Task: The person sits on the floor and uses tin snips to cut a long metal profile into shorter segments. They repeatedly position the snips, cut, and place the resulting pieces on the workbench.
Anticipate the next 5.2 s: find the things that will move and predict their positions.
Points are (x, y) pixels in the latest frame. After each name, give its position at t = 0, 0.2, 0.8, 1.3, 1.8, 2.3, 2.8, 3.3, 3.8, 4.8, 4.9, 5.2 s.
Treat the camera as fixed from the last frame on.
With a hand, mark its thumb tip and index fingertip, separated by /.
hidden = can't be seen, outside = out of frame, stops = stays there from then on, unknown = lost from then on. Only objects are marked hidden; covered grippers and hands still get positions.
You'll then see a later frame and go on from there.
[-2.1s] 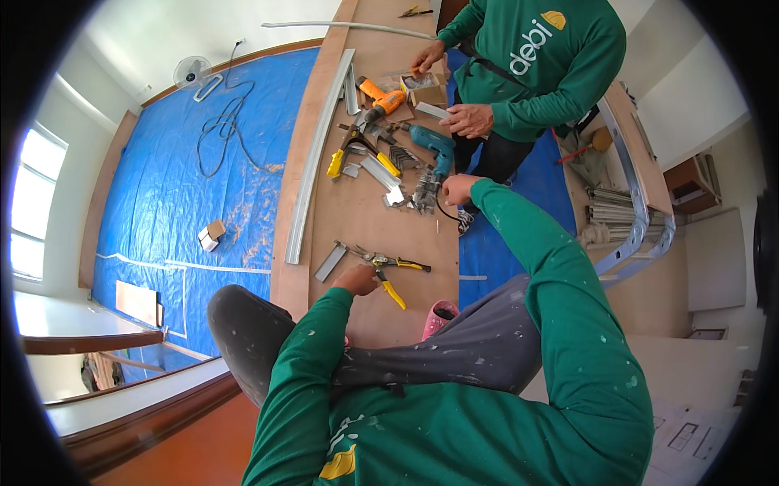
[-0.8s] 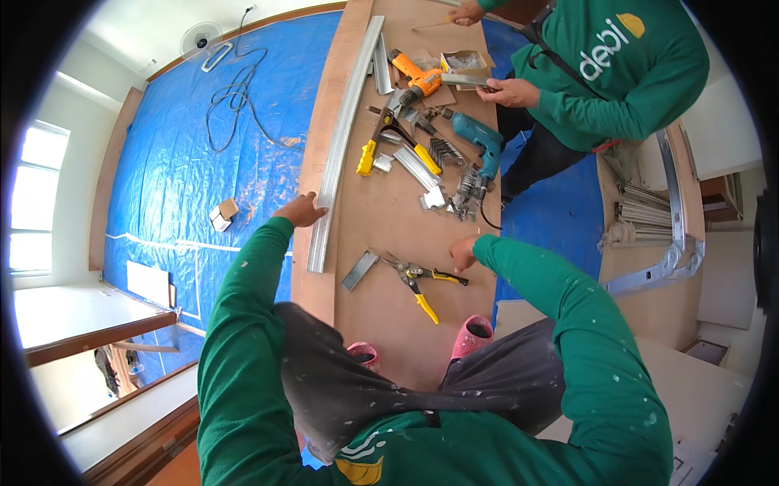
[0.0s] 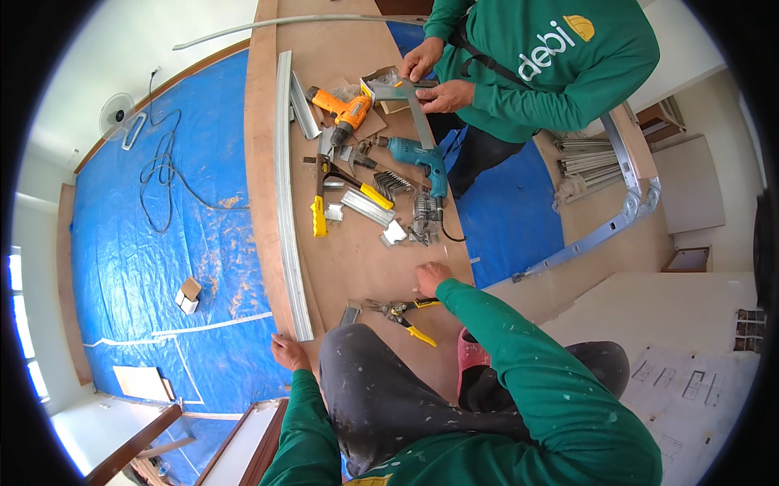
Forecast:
medium-length silver metal profile: (402, 92) (402, 92) (402, 92) (402, 92) (402, 92) (402, 92) (402, 92) (402, 92) (402, 92) (402, 92) (402, 92) (435, 238)
right hand: (416, 290)/(422, 277) (415, 291)/(422, 279) (415, 288)/(422, 277) (416, 287)/(421, 277) (416, 287)/(421, 278) (415, 287)/(422, 277) (415, 287)/(422, 277) (414, 288)/(421, 277) (414, 287)/(421, 276) (415, 254)/(419, 235) (416, 254)/(416, 233) (435, 238)/(422, 224)

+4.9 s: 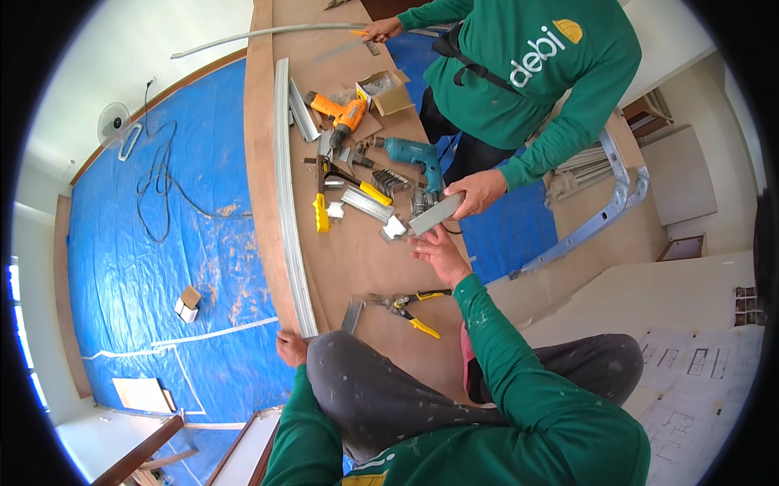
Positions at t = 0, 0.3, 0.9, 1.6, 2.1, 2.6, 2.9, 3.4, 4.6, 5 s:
medium-length silver metal profile: (437, 213) (436, 225) (434, 208) (417, 208) (344, 227) (344, 214) (349, 206) (297, 202) (291, 216) (297, 211)
left hand: (277, 330)/(282, 335) (278, 325)/(282, 330) (279, 323)/(284, 326) (234, 287)/(237, 284) (315, 249)/(318, 245) (349, 266)/(346, 236) (354, 256)/(353, 233) (302, 242)/(302, 226) (306, 237)/(306, 229) (312, 234)/(312, 226)
right hand: (417, 243)/(417, 224) (435, 226)/(422, 214) (420, 219)/(419, 202) (386, 239)/(385, 215) (343, 288)/(322, 260) (353, 291)/(324, 259) (350, 283)/(327, 253) (341, 291)/(321, 266) (494, 333)/(473, 296) (499, 325)/(481, 288)

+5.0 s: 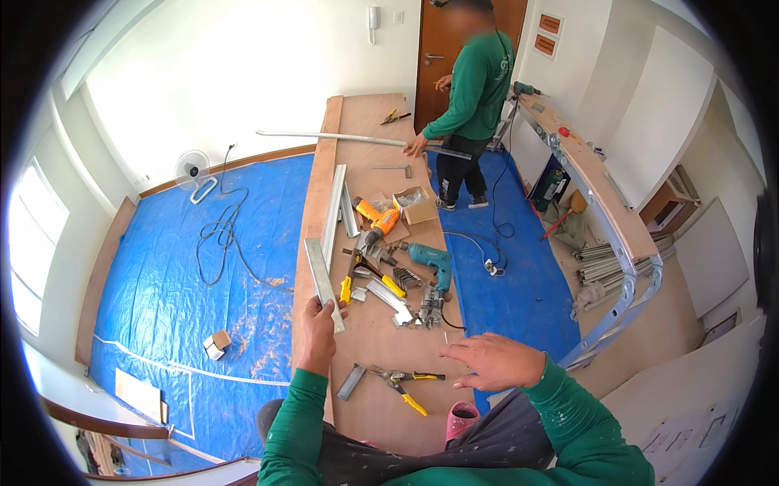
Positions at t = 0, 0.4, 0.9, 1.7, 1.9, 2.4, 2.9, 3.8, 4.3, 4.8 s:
yellow-handled tin snips: (396, 380) (396, 380) (396, 380) (396, 380) (396, 380) (396, 380) (396, 380) (403, 381) (416, 352) (420, 324)
medium-length silver metal profile: (324, 283) (323, 283) (325, 284) (426, 361) (426, 355) (408, 295) (423, 302) (383, 277) (366, 268) (390, 274)
left hand: (331, 300)/(332, 296) (329, 299)/(330, 294) (329, 301)/(330, 295) (419, 365)/(433, 359) (418, 365)/(428, 360) (394, 335)/(402, 325) (411, 354)/(407, 344) (383, 324)/(375, 324) (363, 316)/(362, 314) (375, 327)/(375, 325)
right hand: (457, 386)/(444, 353) (457, 386)/(445, 352) (456, 386)/(444, 352) (462, 335)/(440, 316) (463, 335)/(449, 324) (443, 282)/(452, 244) (434, 285)/(425, 270) (416, 402)/(418, 371) (431, 367)/(428, 354) (445, 345)/(439, 312)

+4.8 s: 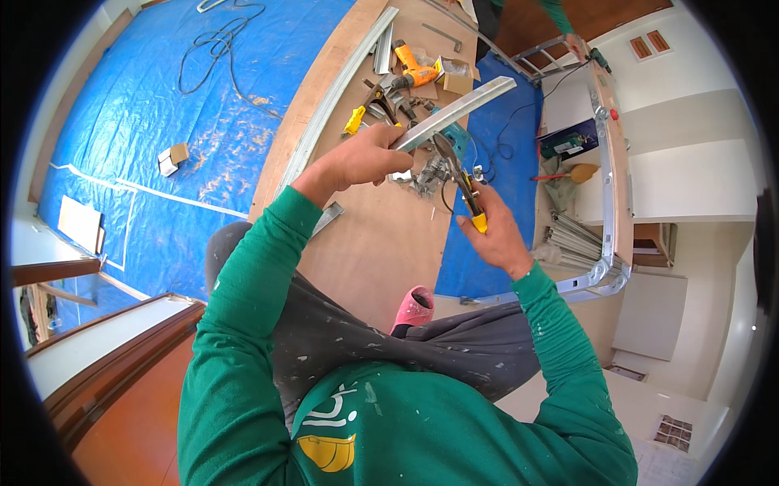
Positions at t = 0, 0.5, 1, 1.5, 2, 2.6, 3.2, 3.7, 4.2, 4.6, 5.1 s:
yellow-handled tin snips: (463, 182) (457, 190) (455, 192) (452, 192) (450, 192) stops
medium-length silver metal profile: (450, 114) (454, 122) (454, 122) (452, 122) (453, 125) (453, 127) (453, 126) (451, 126) stops
right hand: (461, 219)/(469, 182) (460, 229)/(465, 194) (458, 230)/(462, 196) (453, 232)/(457, 203) (445, 230)/(455, 206) (443, 233)/(452, 202) (443, 231)/(454, 199) (443, 233)/(452, 199) (443, 231)/(452, 209) (441, 231)/(454, 213) (440, 228)/(452, 217)

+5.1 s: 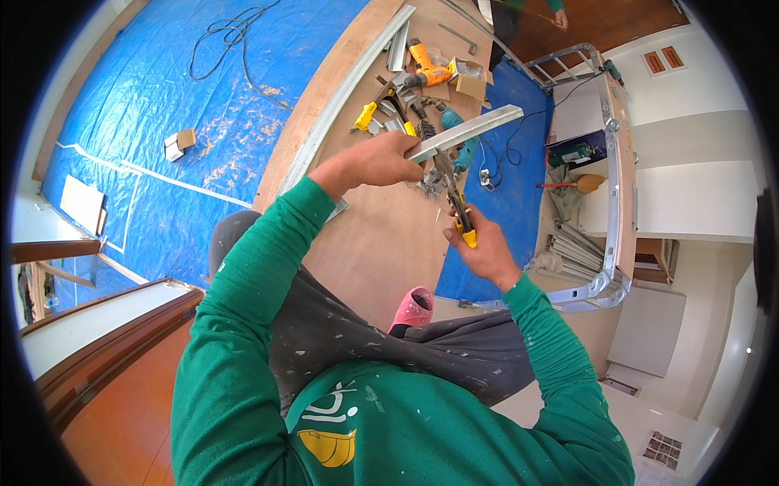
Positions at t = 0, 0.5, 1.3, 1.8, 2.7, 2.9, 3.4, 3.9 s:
yellow-handled tin snips: (455, 198) (454, 198) (442, 198) (447, 204) (465, 214) (464, 215) stops
medium-length silver metal profile: (460, 132) (457, 131) (419, 132) (419, 134) (459, 141) (455, 141) stops
left hand: (416, 172)/(413, 169) (415, 172)/(413, 168) (424, 181)/(412, 168) (437, 174)/(423, 173) (456, 204)/(428, 187) (456, 203)/(426, 188) stops
right hand: (446, 230)/(458, 220) (446, 230)/(459, 220) (449, 223)/(457, 198) (446, 248)/(449, 205) (469, 242)/(471, 210) (468, 245)/(469, 217) (464, 249)/(462, 216) (461, 247)/(461, 222)

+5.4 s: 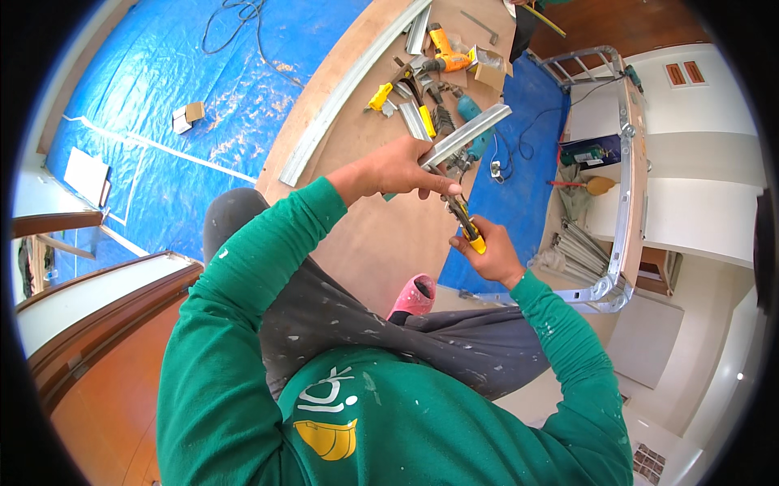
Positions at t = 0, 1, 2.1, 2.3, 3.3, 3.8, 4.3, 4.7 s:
yellow-handled tin snips: (459, 211) (453, 212) (457, 187) (463, 186) (381, 204) (377, 204) (383, 197) (431, 154)
medium-length silver metal profile: (458, 141) (456, 142) (458, 124) (464, 116) (397, 168) (393, 168) (402, 167) (454, 89)
left hand: (454, 193)/(438, 179) (417, 191)/(416, 181) (400, 117)/(421, 113) (387, 112)/(422, 121) (403, 231)/(393, 231) (398, 233)/(391, 230) (400, 228)/(387, 225) (345, 109)/(396, 125)
right hand: (450, 240)/(469, 237) (449, 248)/(466, 244) (449, 227)/(467, 225) (449, 217)/(464, 217) (365, 216)/(369, 232) (362, 218)/(368, 231) (364, 212)/(367, 224) (406, 174)/(412, 182)

